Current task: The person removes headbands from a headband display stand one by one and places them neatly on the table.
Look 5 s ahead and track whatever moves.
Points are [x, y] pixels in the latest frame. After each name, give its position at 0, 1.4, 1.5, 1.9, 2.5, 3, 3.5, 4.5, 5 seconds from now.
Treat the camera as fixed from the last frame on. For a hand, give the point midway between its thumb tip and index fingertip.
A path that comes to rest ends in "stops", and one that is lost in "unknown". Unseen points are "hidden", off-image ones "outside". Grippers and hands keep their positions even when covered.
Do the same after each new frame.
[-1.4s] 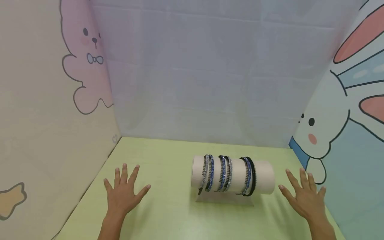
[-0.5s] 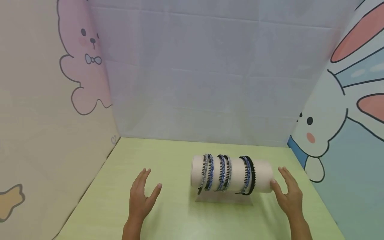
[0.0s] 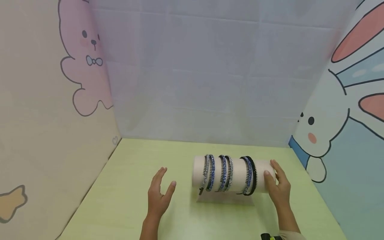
silver rhinestone headband: [205, 173] [205, 173] [205, 173] [205, 173] [203, 173] [199, 172] [195, 172] [186, 177] [178, 178]
left hand: [169, 175] [202, 161] [204, 159] [209, 163] [205, 167] [201, 165] [197, 165] [185, 171] [175, 173]
right hand: [269, 166] [260, 162] stops

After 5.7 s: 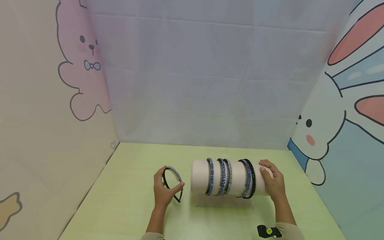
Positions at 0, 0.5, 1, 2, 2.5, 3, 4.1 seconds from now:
left hand: [173, 175] [170, 174] [169, 171] [168, 172] [168, 171] [168, 168] [193, 176]

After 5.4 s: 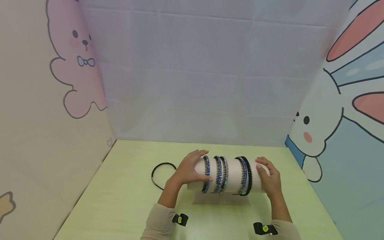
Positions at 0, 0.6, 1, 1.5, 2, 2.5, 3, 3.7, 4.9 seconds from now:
blue rhinestone headband: [207, 174] [207, 175] [207, 175] [203, 175] [200, 174] [196, 174] [194, 174] [190, 175] [175, 188]
left hand: [209, 165] [208, 171] [208, 170] [206, 170] [203, 169] [198, 168] [195, 169] [191, 170] [173, 179]

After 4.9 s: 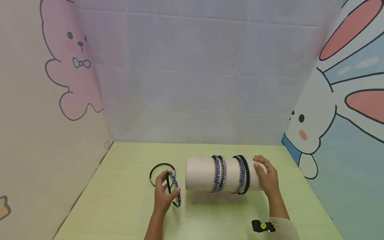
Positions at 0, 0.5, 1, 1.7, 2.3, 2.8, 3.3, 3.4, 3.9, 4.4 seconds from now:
blue rhinestone headband: [174, 188] [163, 188] [154, 187] [139, 183] [136, 181] [134, 184] [133, 182] stops
left hand: [172, 179] [162, 178] [152, 177] [138, 173] [137, 168] [137, 174] [135, 172] [136, 172] [139, 166] [148, 165]

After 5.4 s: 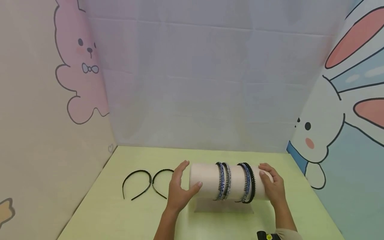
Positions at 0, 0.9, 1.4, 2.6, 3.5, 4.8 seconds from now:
blue rhinestone headband: [221, 181] [221, 181] [221, 181] [221, 181] [219, 181] [211, 180]
left hand: [193, 172] [221, 168] [225, 172] [222, 178] [222, 178] [214, 176]

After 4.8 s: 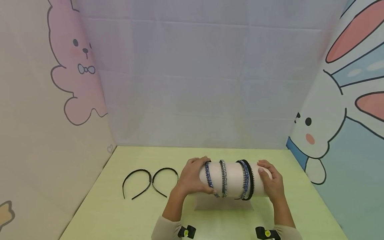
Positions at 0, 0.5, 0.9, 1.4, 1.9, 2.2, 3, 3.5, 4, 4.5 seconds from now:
blue rhinestone headband: [209, 179] [206, 179] [203, 179] [202, 180] [201, 179] [200, 179] [197, 180] [191, 180] [186, 183] [177, 191]
left hand: [213, 175] [209, 175] [206, 175] [206, 175] [203, 175] [202, 174] [199, 174] [193, 174] [186, 178] [174, 182]

